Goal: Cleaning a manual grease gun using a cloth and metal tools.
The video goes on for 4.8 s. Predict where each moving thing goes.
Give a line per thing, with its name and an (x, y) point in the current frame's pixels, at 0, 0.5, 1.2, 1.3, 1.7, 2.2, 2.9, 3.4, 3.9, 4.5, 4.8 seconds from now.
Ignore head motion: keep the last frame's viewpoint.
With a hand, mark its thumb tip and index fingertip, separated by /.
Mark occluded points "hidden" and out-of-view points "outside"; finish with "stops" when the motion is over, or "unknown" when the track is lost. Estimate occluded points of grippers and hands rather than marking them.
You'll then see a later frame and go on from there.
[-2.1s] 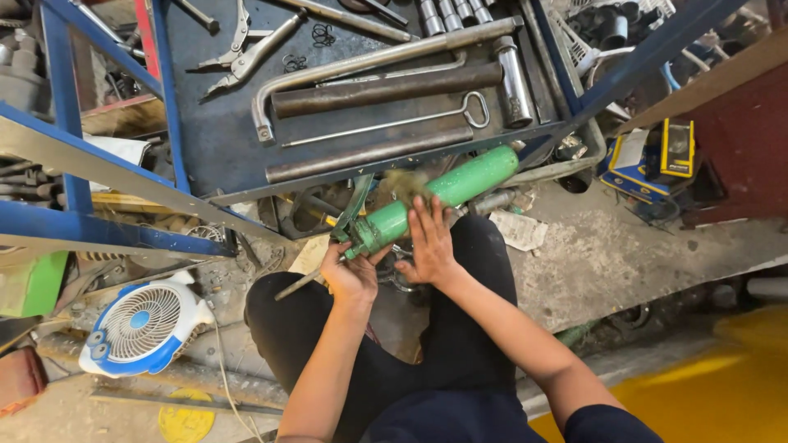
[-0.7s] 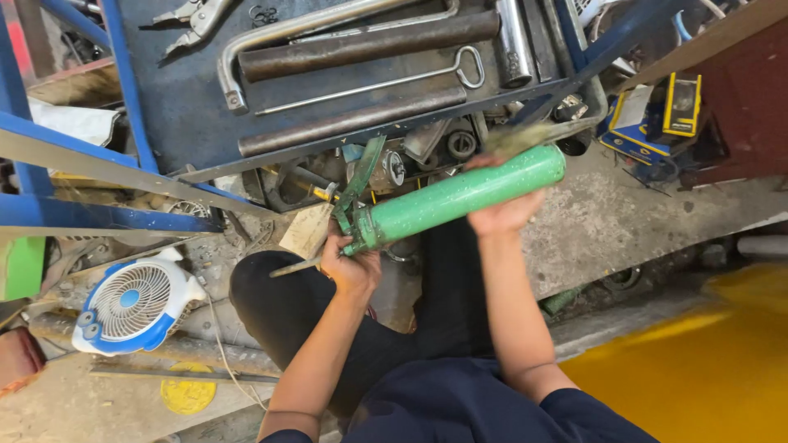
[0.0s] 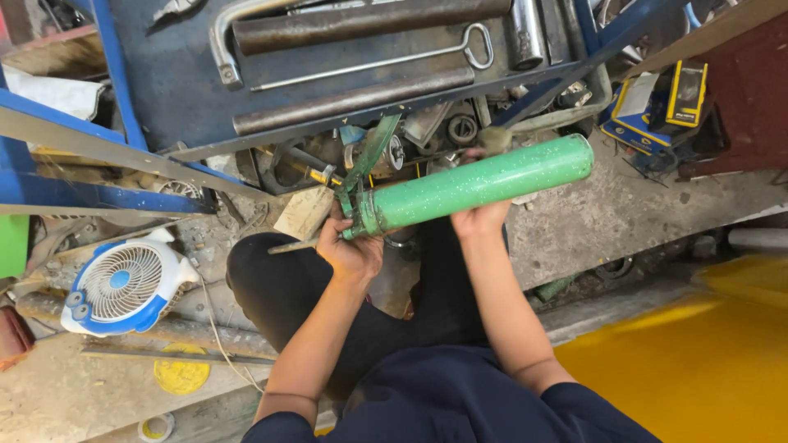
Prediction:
green grease gun: (449, 192) (443, 189) (446, 185) (440, 185) (432, 185) (417, 225) (431, 249) (435, 256) (444, 257) (439, 255) (439, 250)
dirty yellowish cloth: (495, 139) (517, 134) (427, 160) (418, 179) (384, 246) (400, 182) (367, 185) (392, 167) (414, 175) (401, 175) (382, 180)
left hand: (343, 219)/(353, 179) (345, 217)/(357, 182) (344, 223)/(337, 183) (344, 228)/(336, 187) (339, 229)/(330, 190) (344, 233)/(347, 191) (358, 241)/(369, 192) (358, 241)/(376, 193) (358, 239)/(372, 194) (360, 240)/(377, 193) (363, 241)/(379, 196)
right hand: (508, 155)/(484, 152) (565, 158)/(540, 137) (502, 182)/(443, 155) (508, 175)/(451, 146) (404, 234)/(390, 213) (403, 190)/(399, 178) (398, 197)/(372, 181) (413, 209)/(398, 175) (423, 194)/(410, 173) (421, 183)/(416, 176) (406, 194)/(398, 188)

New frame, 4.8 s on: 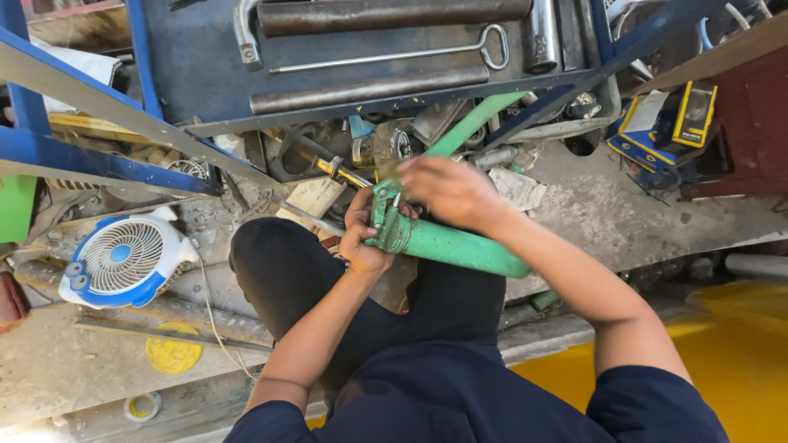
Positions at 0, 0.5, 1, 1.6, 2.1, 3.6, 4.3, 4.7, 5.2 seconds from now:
green grease gun: (443, 244) (438, 250) (414, 248) (413, 241) (408, 232) (379, 221) (369, 240) (377, 229) (375, 237)
dirty yellowish cloth: (392, 170) (397, 175) (383, 160) (403, 90) (438, 13) (398, 126) (386, 142) (379, 151) (394, 202)
left hand: (369, 230)/(387, 187) (360, 236)/(383, 193) (321, 241)/(338, 191) (307, 233)/(327, 182) (298, 229)/(319, 180) (302, 259)/(313, 207) (305, 234)/(346, 181) (330, 222)/(350, 175) (320, 225)/(350, 179)
right hand: (414, 186)/(407, 180) (417, 188)/(407, 177) (404, 177)/(395, 170) (427, 122)/(417, 95) (456, 57)/(453, 11) (400, 175)/(390, 149) (441, 178)/(452, 154) (416, 163)/(393, 138) (401, 191)/(388, 171)

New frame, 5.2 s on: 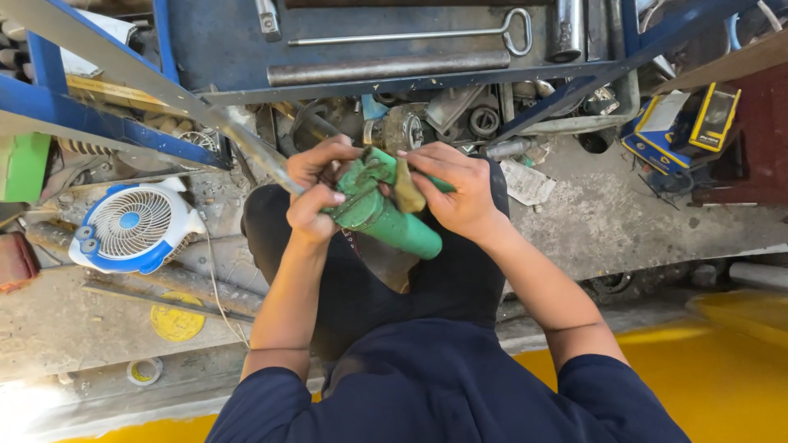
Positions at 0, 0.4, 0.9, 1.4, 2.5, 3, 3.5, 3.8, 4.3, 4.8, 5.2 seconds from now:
green grease gun: (384, 219) (382, 222) (363, 214) (371, 200) (399, 201) (394, 174) (395, 167) (416, 170) (423, 173) (414, 169) (419, 181)
dirty yellowish cloth: (406, 185) (406, 183) (415, 195) (399, 188) (395, 184) (390, 258) (367, 282) (379, 99) (377, 249) (398, 232) (426, 121)
left hand: (330, 202)/(363, 158) (344, 192)/(375, 157) (293, 176)/(335, 134) (305, 162)/(342, 121) (336, 116)/(410, 125) (345, 108)/(414, 138) (372, 114)/(422, 132) (411, 131)/(449, 144) (404, 116)/(465, 125) (393, 110)/(443, 118) (401, 122)/(444, 136)
right hand: (414, 174)/(403, 152) (410, 169)/(403, 149) (425, 196)/(411, 172) (416, 188)/(402, 162) (421, 161)/(381, 161) (407, 255)/(381, 250) (389, 296)/(344, 291) (410, 94)/(363, 63) (399, 272)/(372, 256) (419, 256)/(420, 216) (444, 123)/(431, 110)

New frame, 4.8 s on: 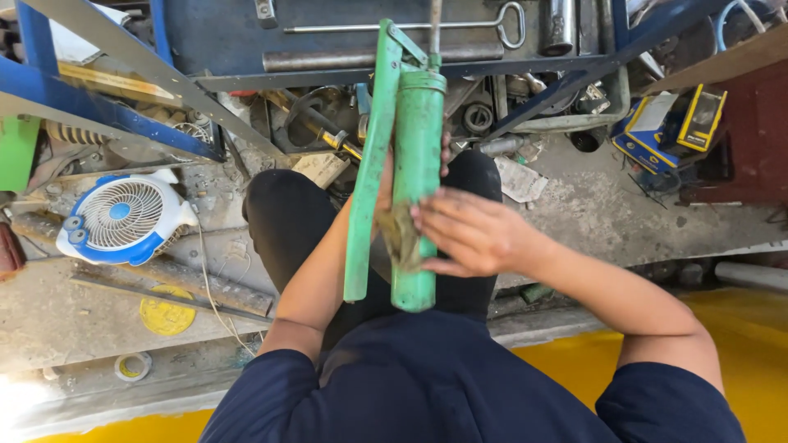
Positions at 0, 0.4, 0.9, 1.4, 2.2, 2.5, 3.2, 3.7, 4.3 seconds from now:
green grease gun: (414, 172) (419, 184) (421, 183) (408, 179) (386, 150) (395, 174) (383, 185) (389, 186) (391, 185)
dirty yellowish cloth: (399, 234) (428, 122) (422, 102) (404, 158) (404, 281) (392, 96) (387, 198) (369, 142) (404, 96)
left hand: (393, 113)/(442, 121) (401, 125)/(444, 139) (384, 113)/(423, 114) (368, 112)/(413, 118) (347, 108)/(400, 104) (360, 121)/(419, 123) (349, 118)/(413, 128) (359, 123)/(397, 125) (360, 116)/(418, 121)
right hand: (420, 258)/(421, 218) (446, 125)/(434, 111) (435, 118)/(430, 100) (407, 164)/(410, 160) (431, 288)/(418, 277) (411, 94)/(416, 86) (407, 208)/(418, 212) (389, 155)/(394, 147) (412, 108)/(420, 95)

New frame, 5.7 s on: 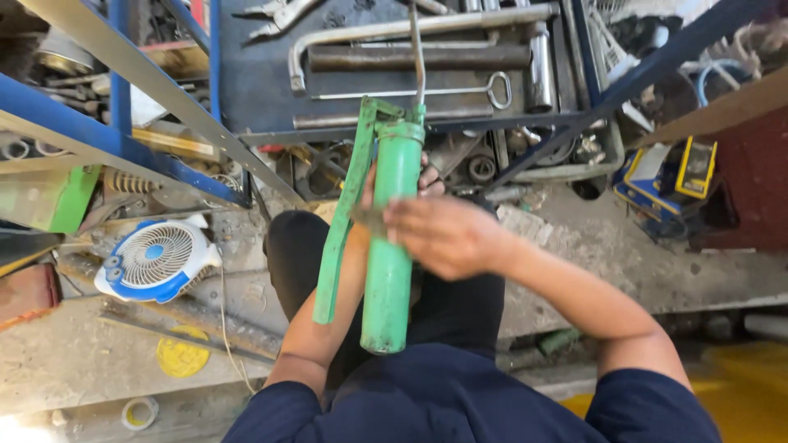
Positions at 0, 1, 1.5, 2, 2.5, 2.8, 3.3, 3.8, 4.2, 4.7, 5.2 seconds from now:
dirty yellowish cloth: (372, 219) (444, 154) (383, 228) (474, 83) (416, 241) (404, 210) (374, 230) (378, 191) (371, 202) (366, 269) (392, 252)
left hand: (379, 155)/(420, 160) (383, 151)/(420, 155) (383, 144)/(426, 160) (387, 144)/(427, 167) (392, 156)/(421, 153) (391, 162)/(420, 155) (385, 157)/(426, 168) (382, 140)/(429, 146) (387, 141)/(436, 164) (377, 140)/(434, 159) (377, 143)/(435, 147)
right hand: (413, 242)/(394, 227) (464, 168)/(460, 175) (403, 242)/(397, 229) (491, 103)/(516, 109) (407, 216)/(423, 206) (377, 159)/(398, 147) (420, 305)/(374, 223) (410, 310)/(364, 222) (418, 330)/(364, 251) (436, 363)/(372, 302) (429, 361)/(380, 291)

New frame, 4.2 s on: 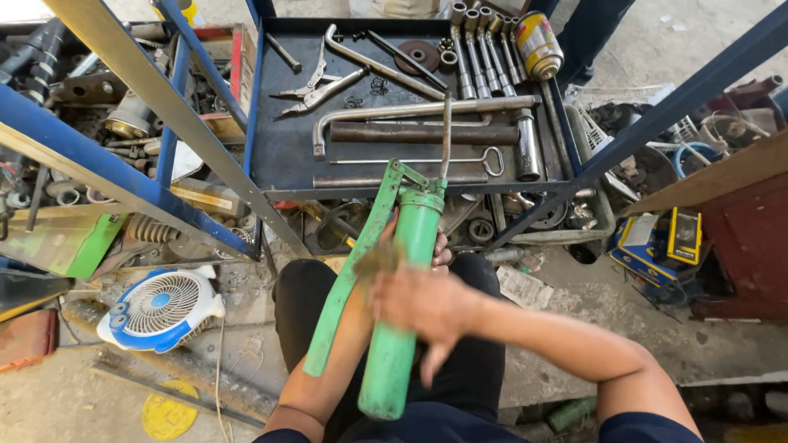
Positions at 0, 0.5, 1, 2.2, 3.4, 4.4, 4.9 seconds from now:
green grease gun: (403, 277) (403, 280) (405, 279) (416, 276) (403, 257) (423, 287) (410, 276)
dirty yellowish cloth: (379, 261) (371, 325) (396, 310) (411, 207) (386, 307) (402, 356) (441, 266)
left hand: (395, 210)/(437, 230) (387, 208)/(435, 226) (386, 211)/(437, 216) (392, 210)/(425, 198) (368, 187)/(413, 203) (398, 235)/(437, 231) (372, 208)/(422, 214)
right hand: (419, 385)/(370, 305) (436, 425)/(376, 356) (429, 425)/(383, 348) (431, 300)/(422, 200) (449, 342)/(430, 281) (506, 302)/(415, 307) (445, 382)/(440, 286)

